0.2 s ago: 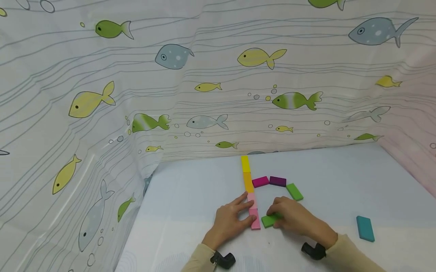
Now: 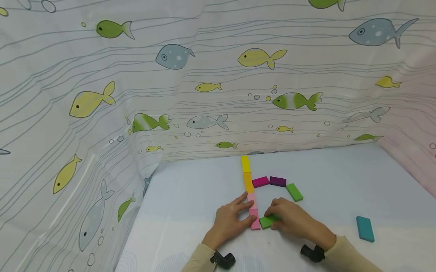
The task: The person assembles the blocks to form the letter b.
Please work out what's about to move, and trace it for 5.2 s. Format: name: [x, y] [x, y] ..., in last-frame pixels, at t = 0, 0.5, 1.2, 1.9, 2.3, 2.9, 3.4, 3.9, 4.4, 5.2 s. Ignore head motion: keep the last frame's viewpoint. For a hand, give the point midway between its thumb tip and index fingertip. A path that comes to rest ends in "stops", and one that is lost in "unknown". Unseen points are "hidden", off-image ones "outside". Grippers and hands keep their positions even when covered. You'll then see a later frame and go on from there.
teal block: [365, 228] [365, 228] [365, 228] [365, 228] [365, 228] [365, 228] [365, 228] [365, 227] [367, 230] [345, 227]
right hand: [264, 225] [265, 225] [264, 225] [263, 223] [263, 222] [295, 194] [352, 209] [354, 224] [359, 228] [341, 228]

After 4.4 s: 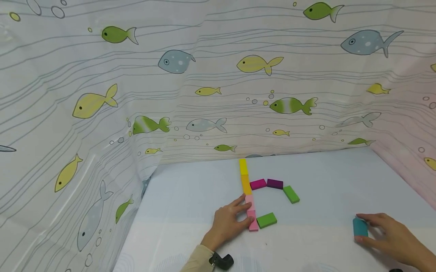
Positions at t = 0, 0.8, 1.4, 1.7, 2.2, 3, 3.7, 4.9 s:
teal block: [360, 229] [339, 226] [320, 229] [319, 229] [314, 227] [293, 218] [284, 212] [281, 210]
right hand: [353, 228] [336, 228] [317, 232] [318, 233] [311, 231] [291, 223] [282, 216] [269, 216]

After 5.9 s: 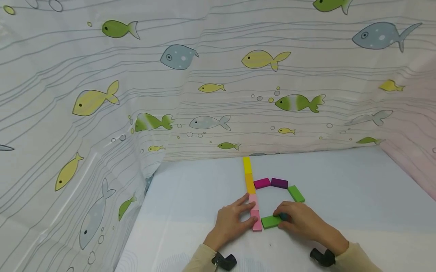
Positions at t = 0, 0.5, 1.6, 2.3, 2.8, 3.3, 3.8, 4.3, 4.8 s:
right hand: [272, 223] [293, 195] [290, 194] [289, 196] [290, 195] [285, 206] [286, 210] [286, 209] [293, 192]

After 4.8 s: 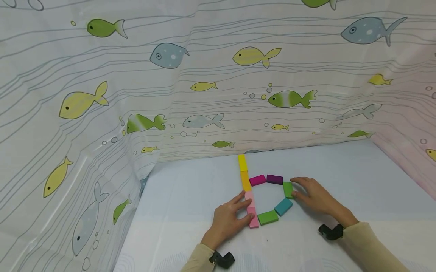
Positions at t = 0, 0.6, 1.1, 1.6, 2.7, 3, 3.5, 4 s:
left hand: [249, 208] [248, 208] [249, 208] [249, 208] [248, 208] [245, 205] [240, 201] unknown
right hand: [288, 187] [287, 189] [288, 190] [296, 182] [307, 179] stops

